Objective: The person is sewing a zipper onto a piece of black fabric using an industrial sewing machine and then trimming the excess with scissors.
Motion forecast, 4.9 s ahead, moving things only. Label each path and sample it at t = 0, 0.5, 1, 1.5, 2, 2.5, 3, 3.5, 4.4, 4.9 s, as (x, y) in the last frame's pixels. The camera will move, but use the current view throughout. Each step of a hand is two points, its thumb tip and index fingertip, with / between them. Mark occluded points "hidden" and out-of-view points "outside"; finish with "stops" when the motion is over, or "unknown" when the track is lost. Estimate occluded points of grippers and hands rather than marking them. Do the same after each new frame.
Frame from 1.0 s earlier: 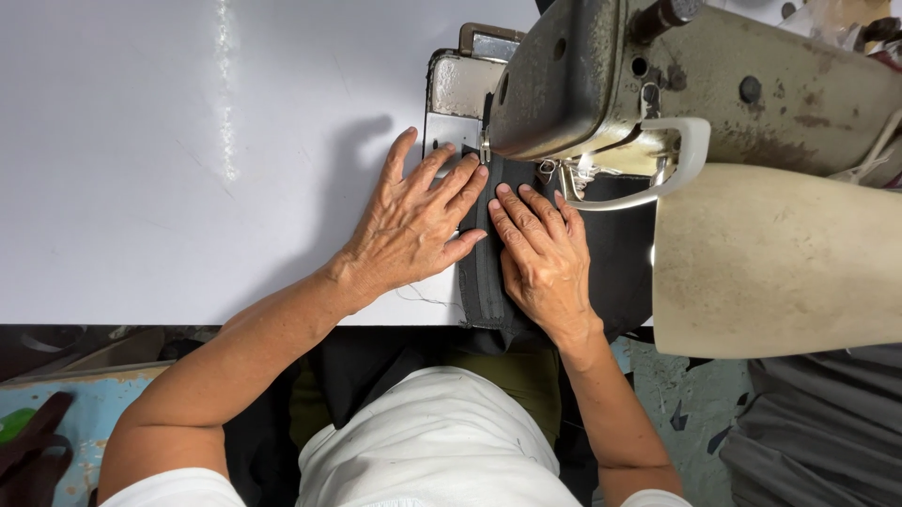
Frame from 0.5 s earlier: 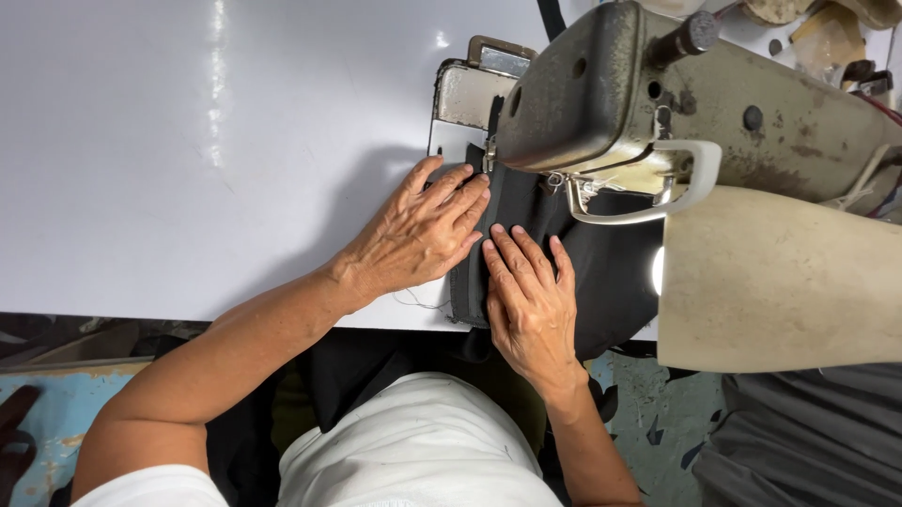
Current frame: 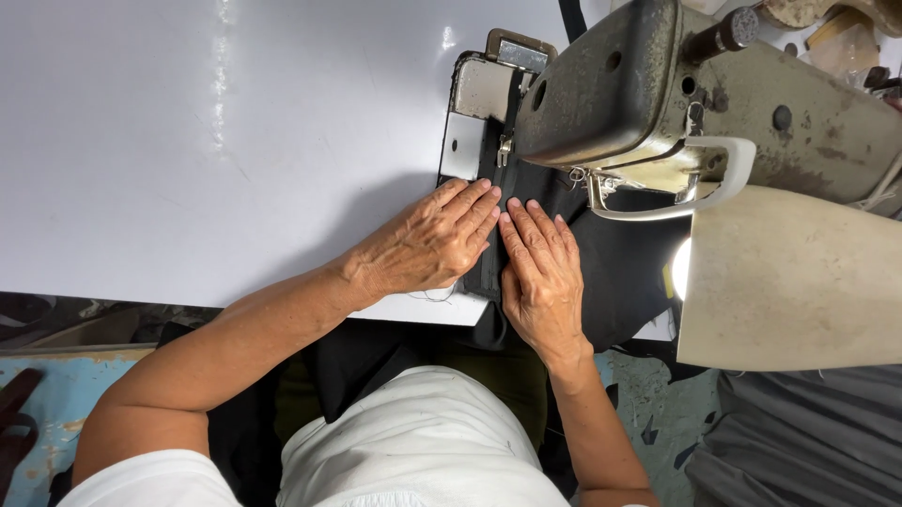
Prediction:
black fabric with zipper: (564, 239) (566, 240) (550, 235) (562, 229) (564, 219) (563, 221) (534, 252) (518, 259) (528, 266) (325, 254)
left hand: (486, 244)/(492, 214) (486, 232)/(490, 201) (467, 252)/(477, 237) (460, 271)/(481, 248) (467, 258)/(481, 236) (476, 248)/(485, 207) (482, 240)/(485, 189) (485, 227)/(489, 165) (418, 336)/(401, 304) (187, 169)/(190, 137)
right hand: (513, 251)/(498, 215) (516, 226)/(500, 190) (496, 282)/(511, 259) (517, 276)/(501, 250) (516, 266)/(498, 237) (519, 239)/(499, 207) (524, 212)/(503, 180) (529, 193)/(509, 156) (630, 224)/(631, 196) (389, 365)/(374, 333)

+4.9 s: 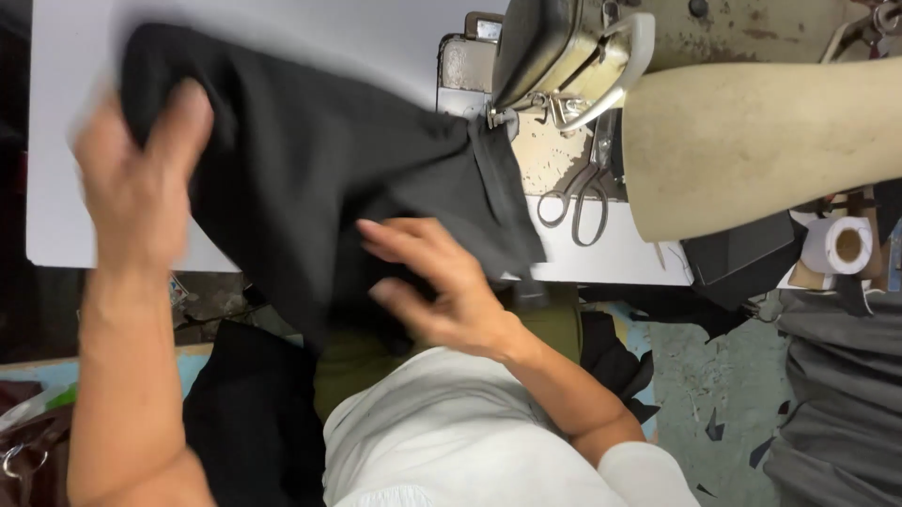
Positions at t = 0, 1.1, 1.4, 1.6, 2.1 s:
black fabric with zipper: (331, 176) (277, 154) (268, 173) (260, 172) (266, 166)
metal scissors: (588, 176) (589, 181) (595, 225) (557, 257) (529, 242)
left hand: (220, 105)/(222, 91) (418, 281)/(457, 235) (446, 265)/(451, 230) (431, 243)/(445, 218) (422, 235)/(446, 218)
right hand: (397, 278)/(378, 242) (587, 230)/(583, 195) (608, 267)/(610, 223) (601, 313)/(591, 270) (576, 291)/(561, 262)

